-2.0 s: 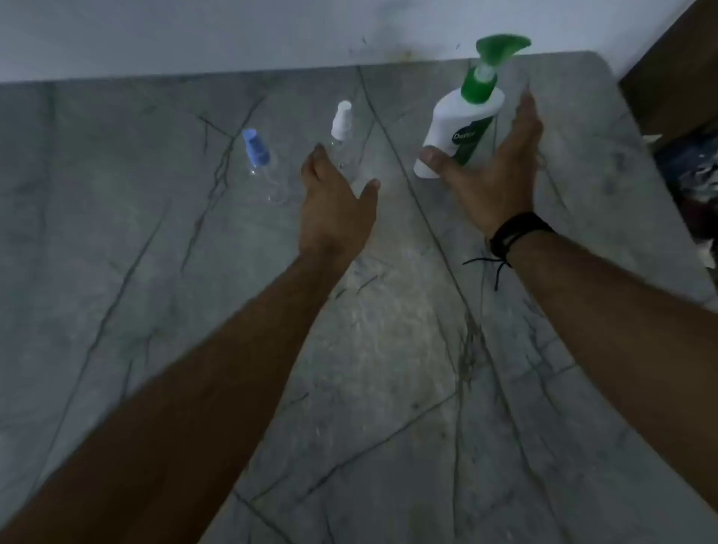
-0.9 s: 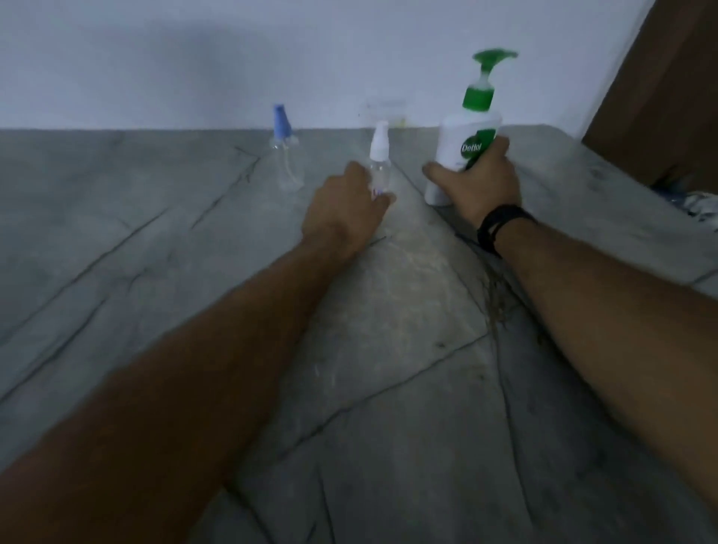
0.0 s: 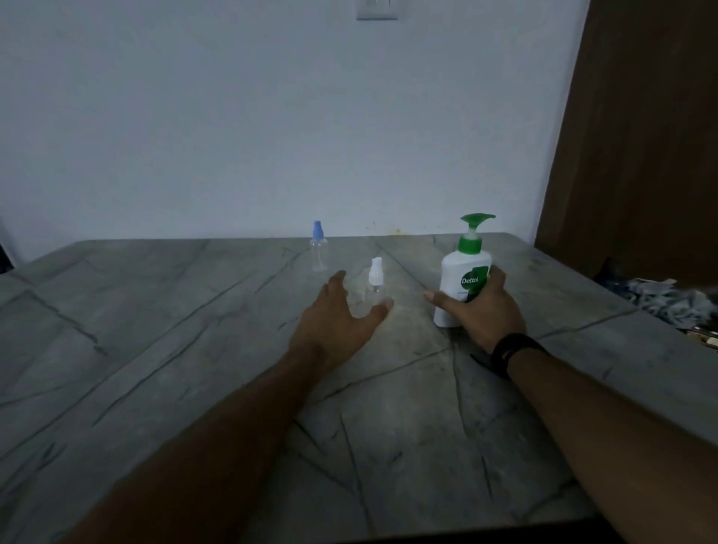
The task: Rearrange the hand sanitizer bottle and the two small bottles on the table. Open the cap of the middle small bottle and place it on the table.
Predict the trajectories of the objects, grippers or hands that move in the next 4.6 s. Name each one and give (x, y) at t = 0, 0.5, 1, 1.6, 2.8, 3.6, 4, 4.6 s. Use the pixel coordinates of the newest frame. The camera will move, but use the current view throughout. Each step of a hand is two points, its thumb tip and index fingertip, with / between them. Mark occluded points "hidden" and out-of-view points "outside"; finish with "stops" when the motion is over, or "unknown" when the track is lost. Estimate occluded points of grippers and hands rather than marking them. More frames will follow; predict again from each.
small clear bottle with blue spray cap: (319, 247) (319, 247) (312, 246) (278, 289) (279, 295) stops
left hand: (390, 302)/(345, 269) (331, 268)/(301, 250) (324, 259)/(305, 257) (294, 306)/(274, 302) (309, 272)/(292, 280) (395, 268)/(381, 264) (374, 269)/(367, 260) (362, 271)/(366, 255)
right hand: (427, 293)/(480, 267) (430, 295)/(477, 264) (430, 296)/(477, 264) (428, 287)/(500, 254) (363, 298)/(381, 284) (367, 296)/(376, 289) stops

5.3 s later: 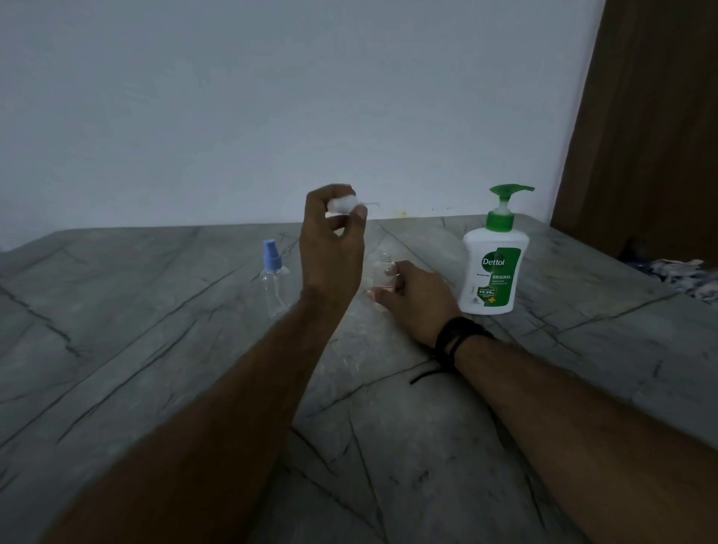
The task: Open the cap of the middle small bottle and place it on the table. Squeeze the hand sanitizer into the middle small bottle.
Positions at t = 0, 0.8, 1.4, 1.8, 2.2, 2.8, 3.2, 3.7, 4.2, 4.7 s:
white Dettol pump bottle with green top: (494, 264) (494, 264) (494, 264) (494, 264) (478, 260) (453, 265) (444, 280) (446, 281) (448, 281) (447, 291)
white spray cap: (343, 205) (370, 283) (371, 288) (371, 288) (371, 288) hidden hidden hidden hidden hidden
left hand: (360, 209)/(347, 194) (382, 295)/(372, 267) (394, 286)/(385, 272) (401, 283)/(384, 268) (401, 283)/(384, 270) (381, 245)/(363, 221) (394, 253)/(392, 219) (399, 245)/(390, 219) (409, 261)/(369, 223) (403, 279)/(389, 266)
right hand: (368, 286)/(387, 272) (383, 268)/(399, 241) (387, 258)/(406, 204) (449, 245)/(539, 162) (450, 243)/(516, 161) (421, 264)/(430, 175) (411, 293)/(403, 197) (413, 292)/(405, 195) (420, 288)/(399, 211) (416, 300)/(390, 236)

